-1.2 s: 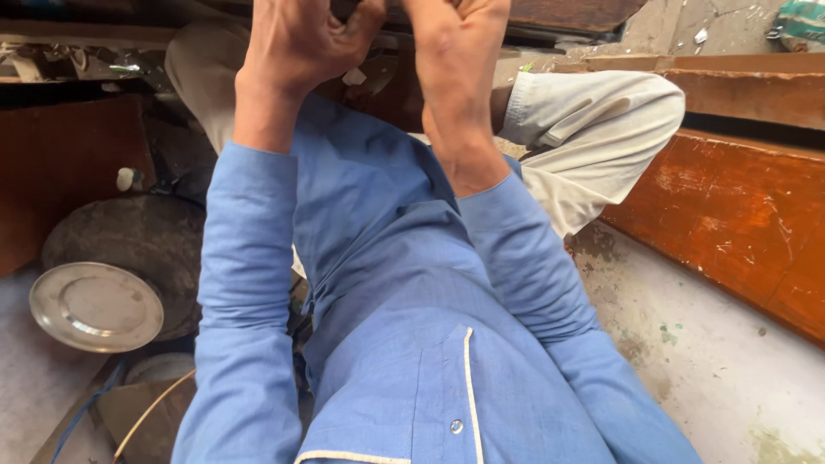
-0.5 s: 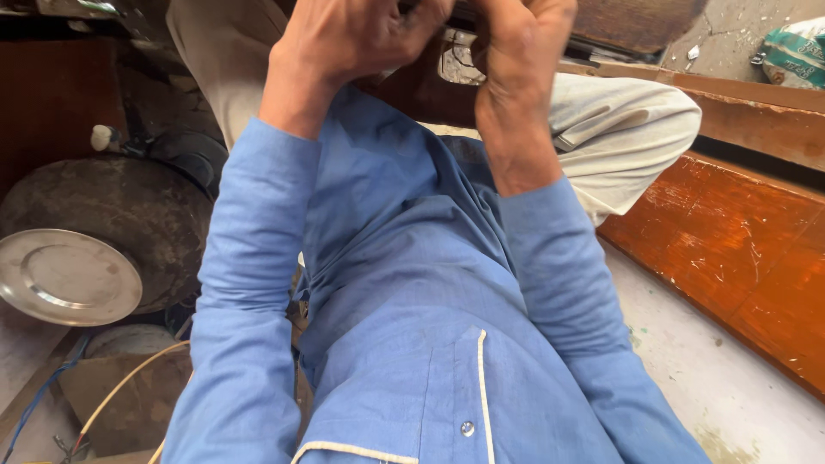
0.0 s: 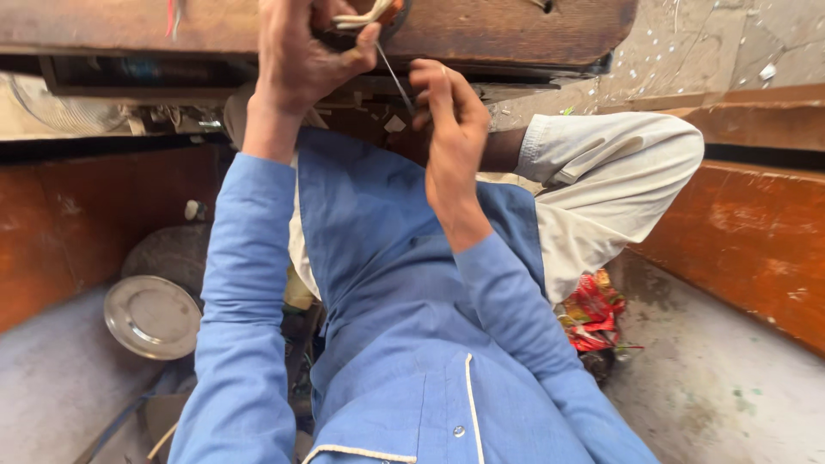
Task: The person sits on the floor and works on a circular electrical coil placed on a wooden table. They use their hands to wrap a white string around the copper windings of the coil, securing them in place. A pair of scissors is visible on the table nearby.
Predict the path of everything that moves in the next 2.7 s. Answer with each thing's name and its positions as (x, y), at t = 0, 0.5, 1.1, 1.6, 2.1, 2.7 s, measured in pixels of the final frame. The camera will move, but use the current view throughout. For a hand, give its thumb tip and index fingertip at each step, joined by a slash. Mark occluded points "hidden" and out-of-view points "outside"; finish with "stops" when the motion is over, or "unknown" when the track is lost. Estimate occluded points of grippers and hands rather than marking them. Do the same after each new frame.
circular copper coil: (358, 15) (357, 16) outside outside outside (331, 14)
white string with needle: (392, 73) (466, 142) (416, 43) (414, 67) (413, 61) (423, 29)
left hand: (374, 26)/(336, 6) (379, 27)/(340, 2) (373, 13)/(367, 2) (369, 18)/(366, 1) (374, 16)/outside (367, 8)/(346, 2)
right hand: (440, 80)/(419, 97) (558, 246)/(558, 258) (470, 70)/(455, 60) (419, 26)/(423, 22) (397, 18)/(411, 18) (445, 12)/(455, 10)

